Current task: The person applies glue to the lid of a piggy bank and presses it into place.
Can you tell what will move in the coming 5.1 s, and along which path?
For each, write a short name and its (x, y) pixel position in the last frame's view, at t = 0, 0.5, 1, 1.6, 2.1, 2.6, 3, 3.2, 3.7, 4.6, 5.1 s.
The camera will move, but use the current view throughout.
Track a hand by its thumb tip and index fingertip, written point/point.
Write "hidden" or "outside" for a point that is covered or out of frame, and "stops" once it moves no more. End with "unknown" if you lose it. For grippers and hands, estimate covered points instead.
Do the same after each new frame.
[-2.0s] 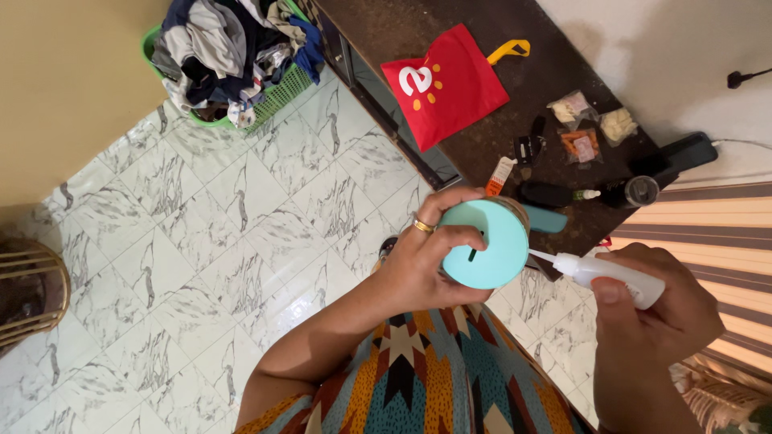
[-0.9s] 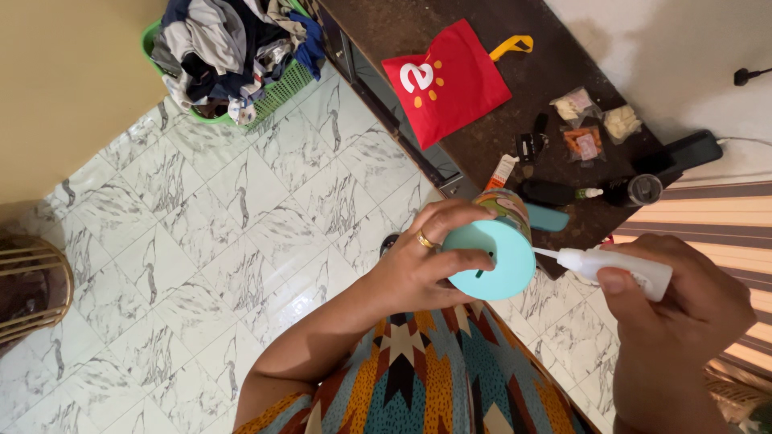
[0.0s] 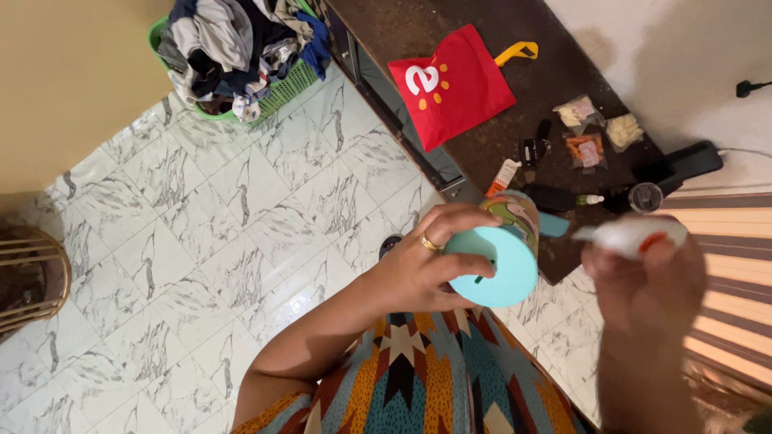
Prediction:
cylindrical piggy bank with turquoise lid: (498, 251) (510, 253) (507, 180) (502, 166) (493, 196) (496, 202) (495, 204) (493, 206) (493, 211) (491, 224) (489, 231)
small white glue bottle: (637, 235) (572, 183) (570, 176) (572, 166) (616, 273) (601, 280) (598, 279) (599, 280) (608, 281) (620, 276) (626, 274)
left hand: (492, 303)/(492, 272) (498, 313)/(504, 270) (501, 241)/(498, 157) (520, 213)/(496, 138) (507, 246)/(492, 195) (508, 249)/(498, 201) (508, 253)/(497, 204) (507, 255)/(494, 206) (504, 260)/(495, 212) (491, 271)/(493, 232) (491, 277)/(490, 239)
right hand: (670, 250)/(640, 228) (601, 187)/(540, 174) (590, 187)/(563, 159) (590, 180)/(573, 159) (627, 286)/(618, 272) (585, 278)/(594, 268) (578, 276)/(587, 268) (578, 275)/(588, 270) (587, 276)/(598, 273) (599, 264)/(611, 267) (607, 265)/(611, 270)

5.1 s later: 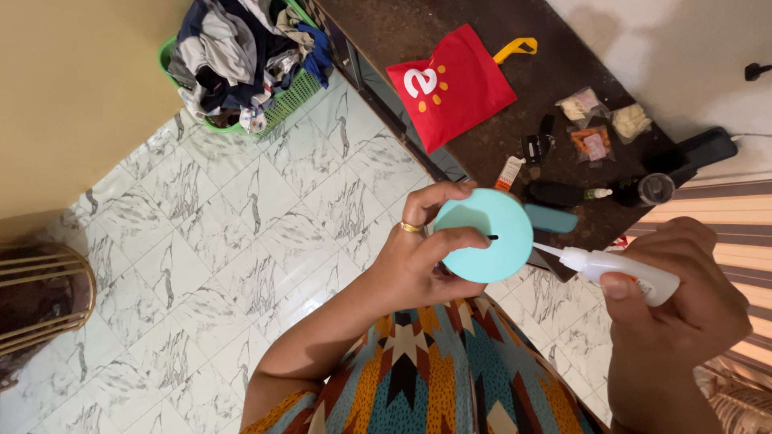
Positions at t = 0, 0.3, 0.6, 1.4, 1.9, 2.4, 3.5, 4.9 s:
cylindrical piggy bank with turquoise lid: (484, 235) (485, 238) (486, 239) (483, 243) (483, 240) (483, 237) (502, 200) (487, 232)
small white glue bottle: (622, 274) (624, 273) (626, 273) (620, 271) (618, 279) (608, 281) (569, 178) (592, 291)
left hand: (488, 281)/(484, 244) (486, 281)/(482, 249) (484, 290)/(482, 256) (485, 292)/(480, 255) (487, 289)/(481, 249) (489, 285)/(483, 245) (521, 257)/(499, 200) (506, 279)/(481, 234)
right hand: (602, 265)/(608, 270) (604, 265)/(609, 272) (603, 265)/(613, 271) (591, 266)/(609, 270) (595, 273)/(606, 276) (597, 276)/(602, 275) (594, 185)/(548, 172) (586, 286)/(583, 285)

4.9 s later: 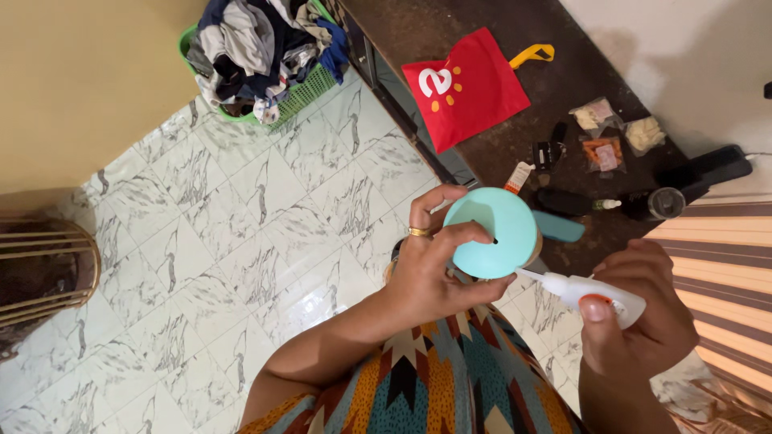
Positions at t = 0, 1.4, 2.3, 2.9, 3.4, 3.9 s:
cylindrical piggy bank with turquoise lid: (492, 233) (490, 247) (493, 254) (500, 259) (504, 262) (508, 264)
small white glue bottle: (595, 297) (619, 291) (627, 295) (633, 287) (631, 279) (626, 271)
left hand: (510, 281)/(486, 234) (503, 291)/(483, 252) (499, 304)/(488, 270) (496, 313)/(490, 287) (497, 317)/(496, 295) (499, 317)/(504, 303)
right hand: (590, 291)/(586, 291) (608, 285)/(609, 283) (613, 286)/(614, 292) (614, 272)/(626, 284) (610, 273)/(622, 277) (604, 265)/(620, 271)

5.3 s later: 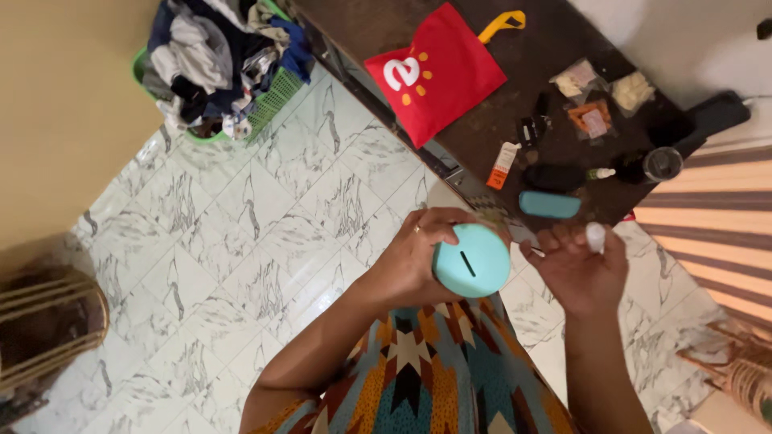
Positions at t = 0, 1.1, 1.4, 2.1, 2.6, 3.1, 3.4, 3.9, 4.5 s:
cylindrical piggy bank with turquoise lid: (473, 258) (518, 157) (528, 177) (478, 168) (476, 161) (484, 153) (491, 150) (495, 144) (507, 141)
small white glue bottle: (595, 237) (494, 113) (496, 118) (541, 124) (534, 139) (524, 119) (526, 121) (509, 97) (509, 97)
left hand: (469, 294)/(456, 241) (518, 187)/(483, 114) (483, 161)/(460, 114) (478, 185)/(470, 145) (475, 174)/(465, 142) (486, 161)/(469, 131) (491, 162)/(471, 130) (498, 162)/(463, 130) (490, 160)/(458, 131)
right hand: (608, 229)/(588, 252) (510, 125)/(492, 138) (511, 127)/(496, 138) (559, 130)/(545, 131) (543, 156)/(535, 142) (524, 136)/(537, 124) (524, 136)/(540, 111) (486, 170)/(519, 124) (493, 169)/(506, 150)

